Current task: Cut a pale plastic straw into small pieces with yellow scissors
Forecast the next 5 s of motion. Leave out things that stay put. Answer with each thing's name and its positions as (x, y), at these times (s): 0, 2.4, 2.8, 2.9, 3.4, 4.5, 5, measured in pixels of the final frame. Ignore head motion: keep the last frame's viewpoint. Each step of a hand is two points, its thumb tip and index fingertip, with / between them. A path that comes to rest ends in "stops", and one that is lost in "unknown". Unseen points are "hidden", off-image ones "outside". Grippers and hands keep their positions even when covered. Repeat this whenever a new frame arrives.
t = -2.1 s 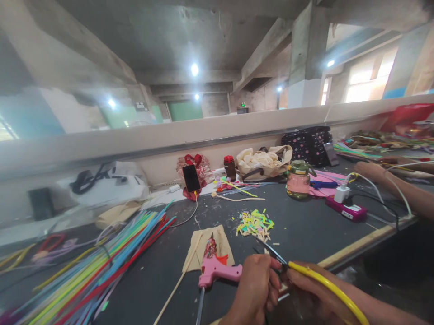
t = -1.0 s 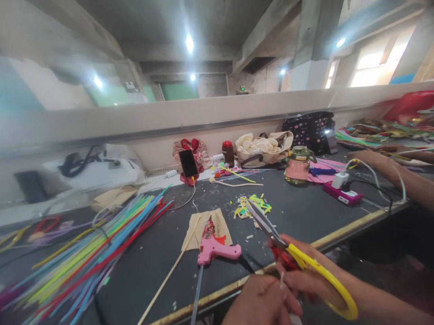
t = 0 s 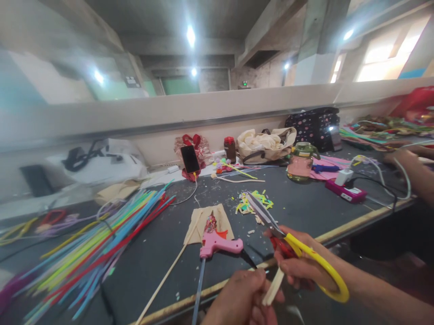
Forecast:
yellow-handled scissors: (286, 237) hidden hidden (290, 222) (286, 226) hidden hidden
red-handled pliers: (281, 246) hidden hidden (279, 234) (278, 241) hidden hidden
short pale straw bunch: (274, 287) (259, 230) (274, 247) (277, 251) (276, 263) (260, 234) (258, 236)
left hand: (265, 268)/(284, 306) (260, 236)/(268, 243) (274, 258)/(284, 273) (277, 263)/(287, 280) (278, 262)/(288, 284) (262, 247)/(268, 255) (259, 245)/(266, 251)

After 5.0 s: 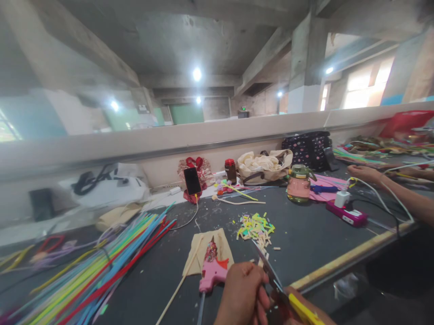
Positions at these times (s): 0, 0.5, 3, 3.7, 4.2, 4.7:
yellow-handled scissors: hidden (284, 275) (248, 225) stops
red-handled pliers: hidden (284, 301) (302, 231) stops
long pale straw: (178, 288) (178, 288) (178, 288) (140, 306) (161, 285) (176, 260)
left hand: (261, 276)/(269, 283) (262, 266)/(270, 271) unknown

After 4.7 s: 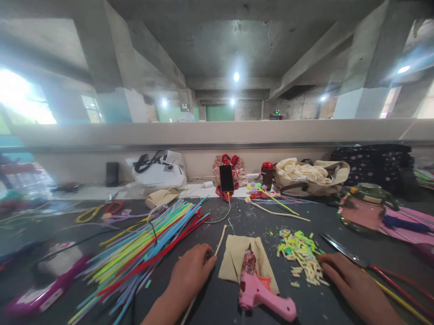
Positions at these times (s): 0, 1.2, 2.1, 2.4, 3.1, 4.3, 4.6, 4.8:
craft flower with pale stem: (275, 212) (275, 212) (275, 212) (275, 212) (259, 198) (232, 197) stops
left hand: (211, 257)/(212, 260) (215, 247)/(215, 254) (215, 253)/(215, 260) (215, 246)/(214, 258) (214, 230)/(218, 232) (228, 178)/(231, 183) (225, 173)/(228, 180) (226, 173)/(227, 179)
right hand: (324, 267)/(319, 265) (329, 255)/(321, 254) (323, 257)/(318, 249) (272, 214)/(271, 213) (252, 195)/(253, 198) (232, 192)/(234, 196) (229, 191)/(229, 192) (225, 185)/(224, 191)

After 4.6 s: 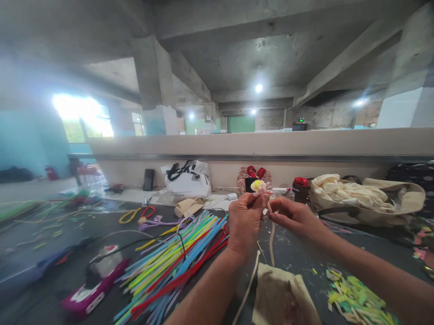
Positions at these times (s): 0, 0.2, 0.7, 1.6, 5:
craft flower with pale stem: (271, 221) (271, 222) (268, 223) (270, 226) (317, 234)
left hand: (268, 195)/(269, 202) (269, 195)/(268, 201) (260, 198)/(248, 183) (254, 197)/(246, 182) (229, 254)/(234, 274)
right hand: (269, 215)/(267, 215) (265, 208)/(263, 214) (258, 209)/(259, 216) (258, 212)/(257, 219) unknown

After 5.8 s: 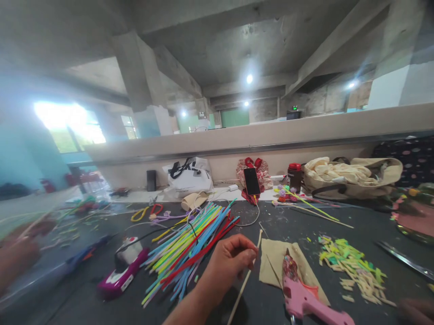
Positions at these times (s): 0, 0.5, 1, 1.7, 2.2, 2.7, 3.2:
left hand: (255, 255)/(257, 256) (291, 270)/(292, 276) (304, 275)/(309, 288) (350, 323)/outside outside outside outside

